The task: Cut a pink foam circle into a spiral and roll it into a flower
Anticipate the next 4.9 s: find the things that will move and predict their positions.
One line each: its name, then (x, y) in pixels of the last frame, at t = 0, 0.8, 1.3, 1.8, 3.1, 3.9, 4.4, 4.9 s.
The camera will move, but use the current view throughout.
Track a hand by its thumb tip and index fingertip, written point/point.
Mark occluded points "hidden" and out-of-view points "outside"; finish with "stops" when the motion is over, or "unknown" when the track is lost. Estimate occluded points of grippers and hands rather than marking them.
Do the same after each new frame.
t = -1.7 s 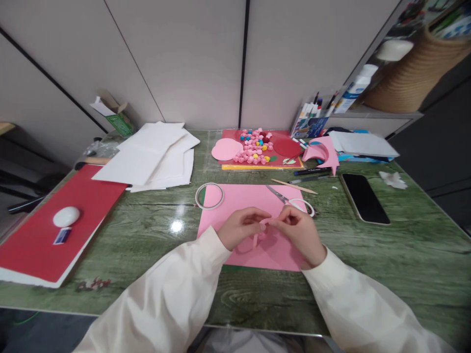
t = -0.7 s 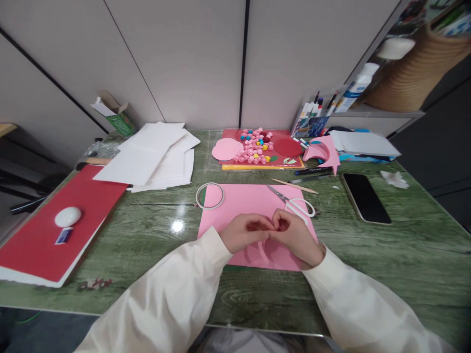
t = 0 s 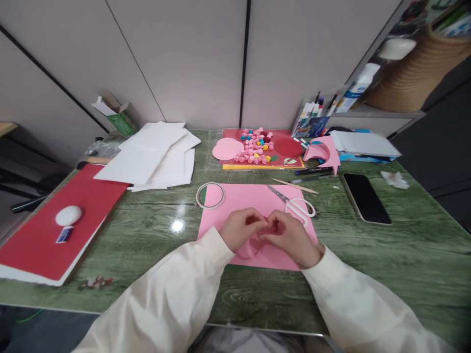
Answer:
pink foam spiral strip: (258, 238) (260, 229) (264, 226) (268, 214) (268, 229) (266, 226) (269, 224) (269, 228)
left hand: (267, 225)/(267, 225) (264, 220)/(267, 219) (269, 225)/(271, 218) (267, 224)/(267, 206) (275, 238)/(271, 221) (270, 229)/(265, 211) (275, 236)/(269, 216) (275, 239)/(272, 221)
right hand: (262, 234)/(271, 231) (267, 221)/(270, 219) (271, 221)/(272, 220) (273, 218)/(268, 208) (270, 231)/(272, 232) (271, 228)/(260, 220) (271, 225)/(270, 225) (270, 231)/(275, 234)

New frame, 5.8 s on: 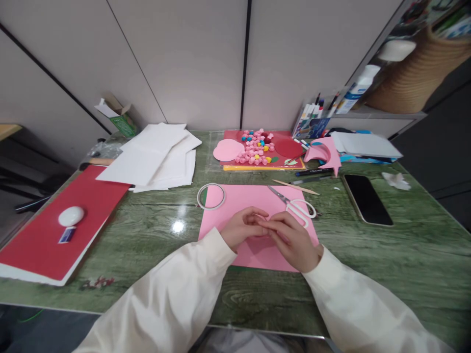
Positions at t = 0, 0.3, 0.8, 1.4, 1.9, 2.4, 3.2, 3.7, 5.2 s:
right hand: (272, 230)/(259, 223) (271, 227)/(267, 225) (270, 231)/(274, 235) (270, 228)/(257, 220) (270, 228)/(270, 228) (268, 231)/(273, 234) (271, 225)/(263, 222) (269, 229)/(271, 231) (270, 229)/(275, 233)

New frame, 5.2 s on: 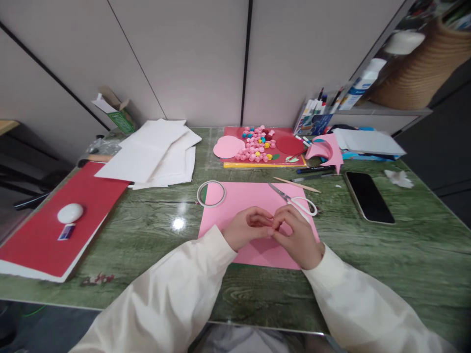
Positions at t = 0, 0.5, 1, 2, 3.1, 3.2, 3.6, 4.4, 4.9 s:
left hand: (276, 234)/(270, 219) (272, 228)/(265, 214) (273, 229)/(267, 214) (271, 225)/(266, 212) (271, 227)/(266, 214) (270, 226)/(266, 212) (271, 226)/(267, 213) (274, 232)/(270, 219) (271, 227)/(267, 214)
right hand: (271, 227)/(275, 230) (270, 226)/(264, 223) (273, 224)/(273, 225) (272, 224)/(260, 217) (271, 225)/(269, 226) (271, 225)/(266, 224) (271, 224)/(260, 218) (269, 227)/(274, 231) (269, 226)/(263, 223)

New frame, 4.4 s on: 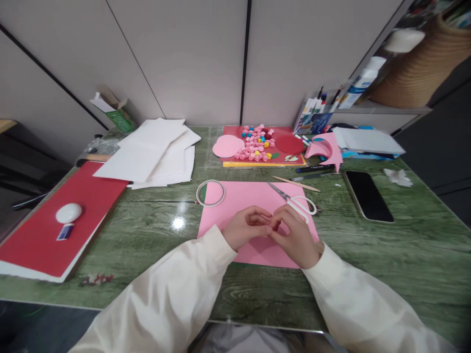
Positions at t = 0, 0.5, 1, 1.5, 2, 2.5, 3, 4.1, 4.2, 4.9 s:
right hand: (268, 226)/(273, 230) (268, 225)/(262, 222) (268, 226)/(268, 229) (269, 227)/(274, 231) (271, 223)/(262, 219) (269, 225)/(272, 228) (270, 224)/(268, 222) (269, 227)/(272, 231) (270, 227)/(274, 232) (270, 227)/(266, 222)

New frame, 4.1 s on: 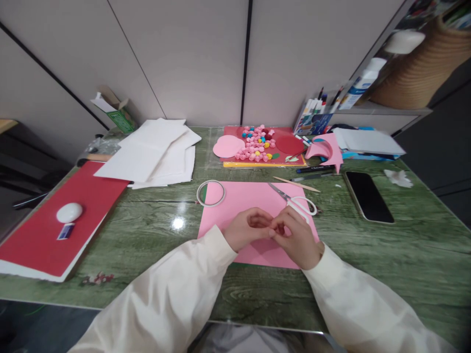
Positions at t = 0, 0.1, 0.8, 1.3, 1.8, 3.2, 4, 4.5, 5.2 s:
left hand: (276, 235)/(271, 221) (277, 236)/(272, 223) (272, 225)/(266, 214) (272, 224)/(266, 214) (274, 227)/(266, 215) (272, 228)/(266, 216) (274, 229)/(268, 217) (276, 232)/(270, 219) (272, 227)/(268, 215)
right hand: (270, 227)/(273, 231) (271, 227)/(274, 232) (270, 227)/(266, 223) (272, 225)/(266, 220) (270, 226)/(267, 224) (269, 226)/(266, 224) (268, 225)/(269, 226) (268, 227)/(273, 230) (269, 226)/(261, 223)

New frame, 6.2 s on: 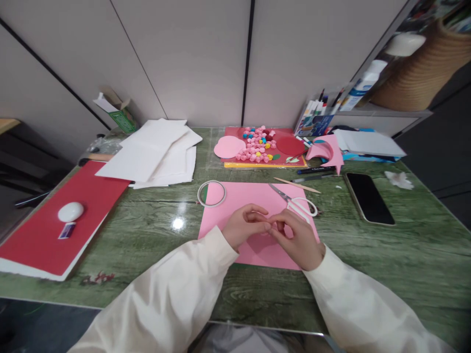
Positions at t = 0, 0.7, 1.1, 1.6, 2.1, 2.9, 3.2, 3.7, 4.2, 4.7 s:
right hand: (270, 226)/(268, 226) (272, 225)/(269, 225) (269, 227)/(272, 229) (272, 226)/(261, 220) (269, 228)/(275, 231) (272, 228)/(261, 219) (270, 227)/(266, 223) (269, 228)/(270, 227) (270, 228)/(260, 220) (271, 228)/(270, 226)

